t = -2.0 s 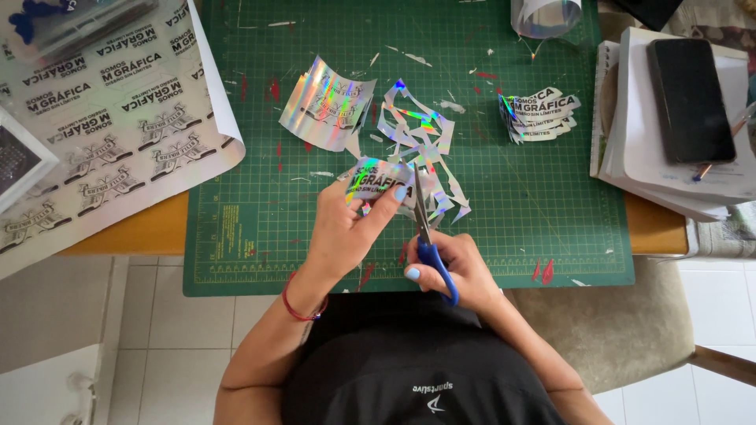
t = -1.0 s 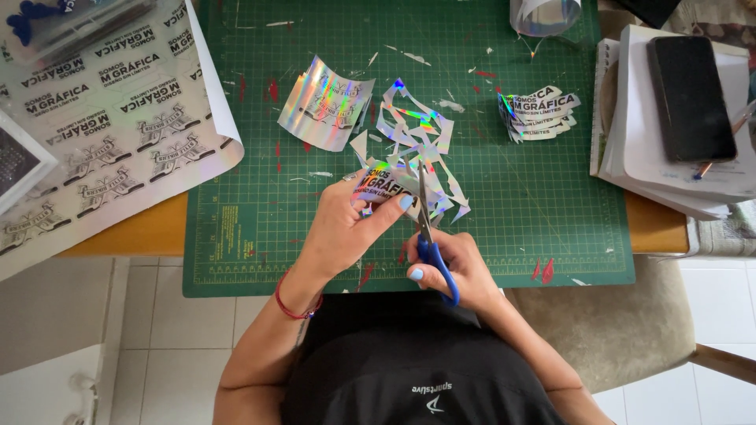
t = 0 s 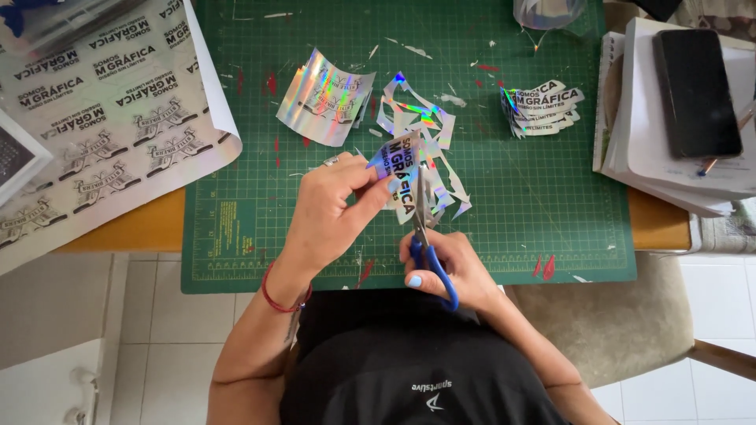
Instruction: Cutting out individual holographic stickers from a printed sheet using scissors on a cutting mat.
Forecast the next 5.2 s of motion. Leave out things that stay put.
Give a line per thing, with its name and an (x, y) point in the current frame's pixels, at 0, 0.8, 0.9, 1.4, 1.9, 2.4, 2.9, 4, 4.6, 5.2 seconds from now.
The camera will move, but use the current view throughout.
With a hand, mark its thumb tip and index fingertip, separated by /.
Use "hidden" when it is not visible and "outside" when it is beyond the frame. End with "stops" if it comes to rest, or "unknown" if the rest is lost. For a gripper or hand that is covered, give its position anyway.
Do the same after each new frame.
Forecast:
Somos M Gráfica holographic sticker: (400, 175) (401, 176) (406, 181) (409, 183) (414, 188) (415, 188) (422, 193) (423, 193) (417, 195) (417, 198)
left hand: (389, 180)/(377, 210) (391, 181)/(377, 212) (397, 185)/(383, 214) (399, 184)/(383, 214) (404, 192)/(384, 219) (406, 193)/(389, 218) (412, 197)/(401, 221) (415, 201)/(405, 223) (407, 202)/(395, 223) (410, 208)/(395, 228)
right hand: (404, 281)/(401, 262) (405, 276)/(408, 263) (404, 280)/(403, 261) (407, 274)/(410, 259) (407, 279)/(407, 259) (406, 271)/(410, 259) (408, 267)/(406, 256) (415, 266)/(415, 256) (413, 266)/(419, 261) (416, 267)/(425, 265)

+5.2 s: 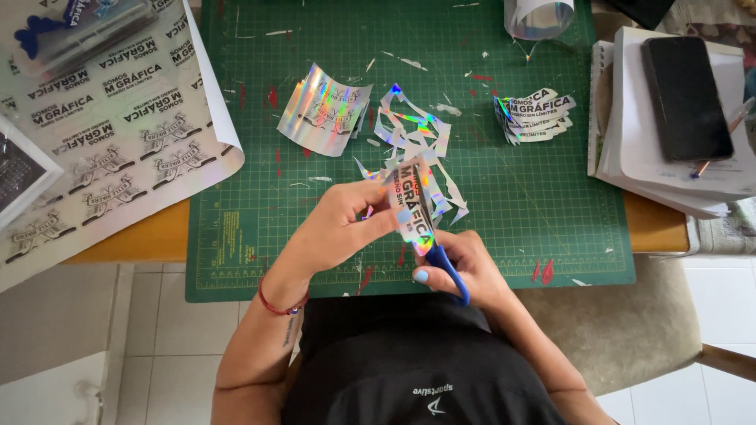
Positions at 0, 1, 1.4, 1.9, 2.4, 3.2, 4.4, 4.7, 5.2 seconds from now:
Somos M Gráfica holographic sticker: (412, 204) (424, 214) (427, 215) (420, 213) (410, 215) (407, 217) (413, 224) stops
left hand: (406, 214)/(391, 234) (415, 207)/(414, 235) (417, 210)/(416, 235) (412, 210)/(413, 239) (398, 211)/(390, 236) (396, 213)/(386, 237) (401, 198)/(395, 224) (400, 198)/(388, 228) (408, 204)/(384, 235)
right hand: (413, 272)/(423, 270) (413, 274)/(406, 263) (410, 270)/(408, 266) (411, 266)/(413, 267) (415, 272)/(426, 273) stops

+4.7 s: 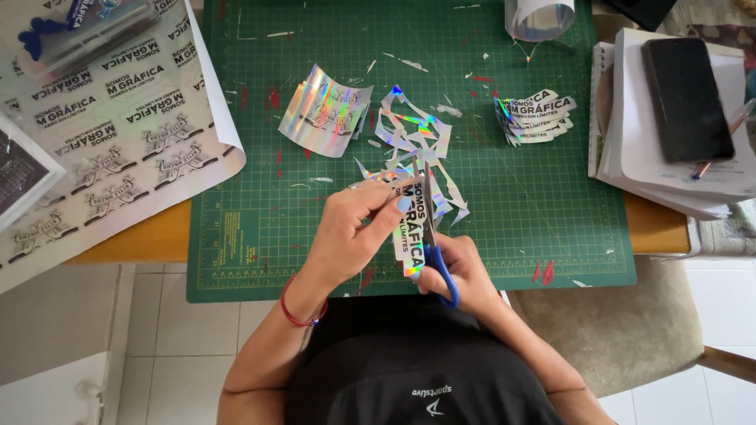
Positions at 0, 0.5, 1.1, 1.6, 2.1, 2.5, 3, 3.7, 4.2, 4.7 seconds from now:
Somos M Gráfica holographic sticker: (412, 226) (413, 230) (410, 230) (392, 220) (398, 205) (377, 198) (381, 211) (379, 211) (372, 203) (376, 204)
left hand: (400, 199)/(389, 230) (408, 205)/(384, 237) (408, 205)/(388, 235) (391, 199)/(380, 225) (430, 229)/(404, 195) (394, 201)/(396, 180) (404, 199)/(404, 202) (412, 199)/(408, 206) (405, 194)/(404, 212) (402, 197)/(403, 203)
right hand: (407, 271)/(421, 276) (411, 272)/(423, 278) (409, 265)/(422, 275) (406, 267)/(412, 271) (403, 257)/(411, 267) (394, 266)/(401, 270) (396, 269)/(397, 264) (400, 270)/(398, 263) (401, 272)/(403, 266) (403, 276)/(405, 267)

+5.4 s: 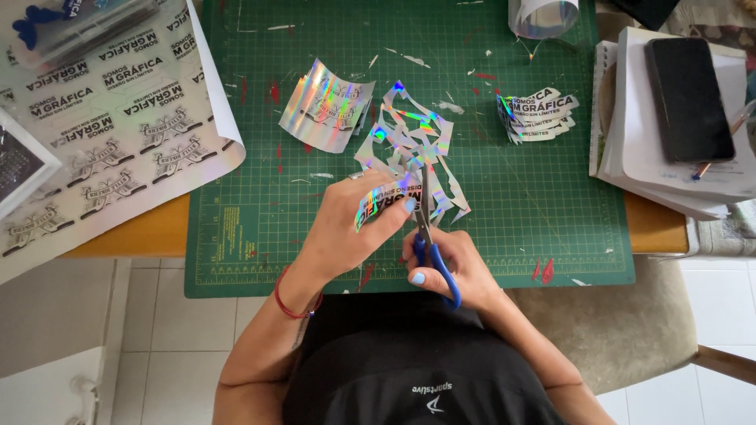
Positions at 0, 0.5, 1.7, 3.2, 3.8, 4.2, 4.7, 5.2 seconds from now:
blue-handled scissors: (426, 242) (432, 240) (432, 241) (480, 230) (576, 159) (629, 83) (576, 150) (525, 187)
Somos M Gráfica holographic sticker: (385, 198) (391, 210) (387, 205) (421, 232) (518, 178) (571, 96) (540, 109) (540, 109)
left hand: (411, 198)/(400, 213) (424, 201)/(416, 217) (420, 199)/(413, 220) (429, 249)/(394, 247) (434, 259)/(431, 259) (406, 276)/(403, 281) (348, 228)/(354, 186) (375, 182)/(383, 169)
right hand: (408, 279)/(405, 260) (414, 277)/(405, 257) (412, 275)/(410, 258) (440, 246)/(448, 221) (528, 175)/(547, 183) (600, 91)/(596, 102) (542, 164)/(549, 138) (495, 202)/(496, 181)

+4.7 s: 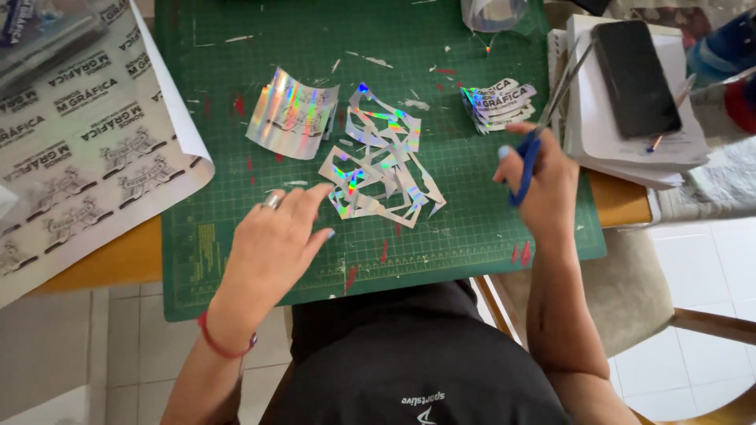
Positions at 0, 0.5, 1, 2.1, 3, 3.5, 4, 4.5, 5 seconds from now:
blue-handled scissors: (535, 136) (492, 175) (490, 183) (492, 189) (352, 87) (432, 148) (483, 168) (475, 185) (420, 246)
pile of holographic offcuts: (382, 159) (387, 155) (391, 147) (386, 98) (365, 69) stops
holographic sheet with bikers logos: (292, 116) (292, 116) (292, 116) (298, 117) (297, 163) (316, 189) (399, 198) (373, 173) (370, 163)
stack of small holographic sheets: hidden hidden hidden (300, 121) (299, 158) (302, 148) (293, 164) stops
left hand: (326, 234)/(327, 190) (349, 185)/(354, 171) (384, 199)/(399, 144) (297, 108)/(253, 54) (238, 154)/(255, 90) (251, 190)/(284, 116) (365, 205)/(373, 183) (362, 204)/(364, 156) (362, 203)/(346, 152)
right hand: (505, 152)/(509, 127) (466, 193)/(465, 172) (465, 199)/(463, 182) (467, 198)/(461, 184) (351, 115)/(351, 67) (393, 178)/(415, 125) (436, 179)/(458, 156) (432, 211)/(446, 182) (406, 286)/(412, 265)

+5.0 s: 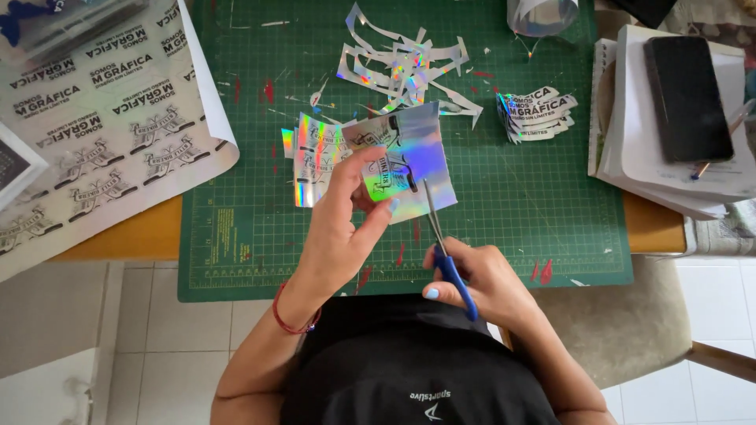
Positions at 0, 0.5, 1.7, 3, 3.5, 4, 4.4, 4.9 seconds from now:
holographic sheet with bikers logos: (402, 163) (402, 164) (417, 174) (423, 176) (425, 181) (432, 190) stops
left hand: (388, 203)/(378, 149) (389, 204)/(378, 148) (402, 217)/(399, 161) (402, 216)/(404, 162) (404, 215)/(407, 164) (411, 204)/(414, 163) stops

